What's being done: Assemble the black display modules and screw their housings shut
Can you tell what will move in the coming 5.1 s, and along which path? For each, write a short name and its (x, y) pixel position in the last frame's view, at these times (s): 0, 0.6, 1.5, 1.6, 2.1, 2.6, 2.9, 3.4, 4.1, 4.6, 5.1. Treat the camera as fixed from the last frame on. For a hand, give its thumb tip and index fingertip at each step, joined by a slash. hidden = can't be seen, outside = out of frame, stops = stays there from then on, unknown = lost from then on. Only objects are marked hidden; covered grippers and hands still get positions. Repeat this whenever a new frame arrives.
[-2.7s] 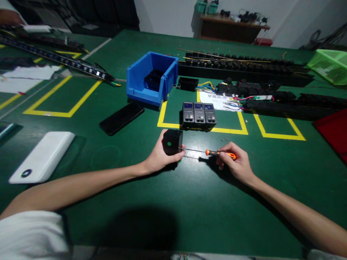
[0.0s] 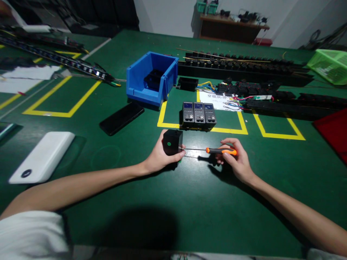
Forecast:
right hand: (222, 153)/(222, 145) (222, 151)/(222, 150) (220, 153)/(222, 153) (221, 153)/(221, 154) (220, 156)/(224, 150) (220, 153)/(220, 152) stops

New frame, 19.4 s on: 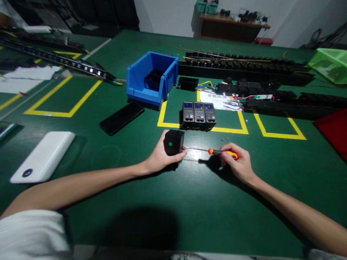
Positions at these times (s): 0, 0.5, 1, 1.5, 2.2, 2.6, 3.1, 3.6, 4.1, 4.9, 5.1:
black display module with green sticker: (174, 143) (175, 143) (176, 145) (176, 145) (176, 147) (176, 147) (174, 155) stops
orange and black screwdriver: (216, 152) (217, 151) (216, 153) (216, 155) (216, 157) (216, 157) (213, 157) (212, 159) (210, 163) (208, 159) (209, 157)
left hand: (186, 155)/(177, 139) (185, 156)/(177, 139) (186, 158)/(177, 140) (187, 159)/(178, 130) (186, 159)/(179, 135) (185, 159)/(181, 133) (183, 159)/(185, 143) (185, 157)/(185, 148) stops
right hand: (220, 153)/(221, 155) (220, 155)/(222, 151) (219, 158)/(222, 152) (218, 160)/(223, 155) (218, 162)/(224, 159) (219, 161)/(222, 157) (222, 147)/(208, 154) (213, 161)/(204, 159) (214, 168)/(204, 157) (205, 159)/(199, 158) (206, 160)/(200, 157)

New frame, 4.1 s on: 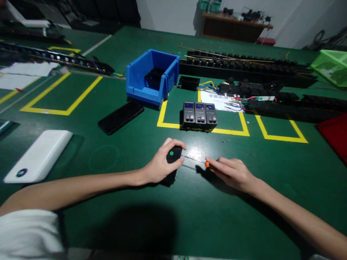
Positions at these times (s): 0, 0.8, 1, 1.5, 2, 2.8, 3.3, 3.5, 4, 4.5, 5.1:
orange and black screwdriver: (210, 165) (208, 162) (209, 160) (205, 159) (209, 158) (202, 158) (211, 156) (210, 157) (209, 159) (200, 158) (208, 159)
right hand: (214, 171)/(205, 160) (205, 162)/(199, 160) (206, 162)/(200, 159) (210, 165)/(200, 159) (207, 149)/(199, 153) (212, 165)/(200, 161) (216, 145)/(205, 151) (209, 147)/(200, 151) (207, 162)/(199, 157) (214, 168)/(200, 164) (205, 156)/(199, 157)

